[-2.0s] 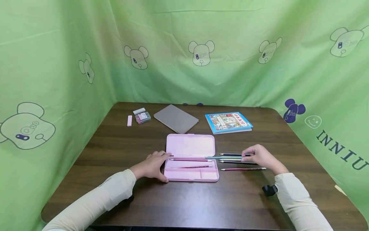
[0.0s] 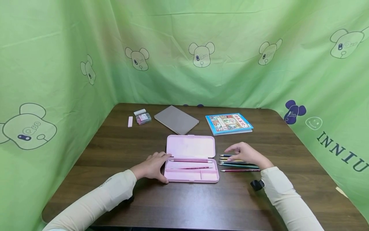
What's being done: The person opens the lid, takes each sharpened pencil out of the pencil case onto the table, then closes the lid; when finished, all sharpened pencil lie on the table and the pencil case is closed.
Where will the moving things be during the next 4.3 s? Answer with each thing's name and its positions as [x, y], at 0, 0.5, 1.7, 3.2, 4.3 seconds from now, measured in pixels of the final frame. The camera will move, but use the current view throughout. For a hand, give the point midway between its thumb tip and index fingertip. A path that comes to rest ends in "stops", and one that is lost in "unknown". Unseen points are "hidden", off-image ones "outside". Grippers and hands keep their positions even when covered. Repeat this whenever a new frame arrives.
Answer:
red pencil: [193, 167] [193, 167] [211, 156] [242, 168] [242, 168]
right hand: [229, 158] [213, 167] [231, 158] [266, 165] [229, 156]

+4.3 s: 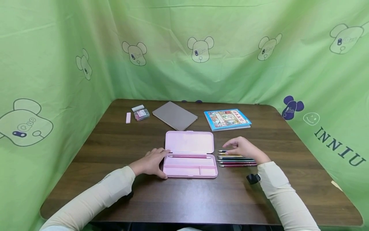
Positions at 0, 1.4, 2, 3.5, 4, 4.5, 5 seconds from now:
red pencil: [189, 156] [197, 161] [217, 153] [240, 163] stops
right hand: [228, 153] [212, 162] [239, 154] [262, 164] [245, 160] [229, 157] [219, 145]

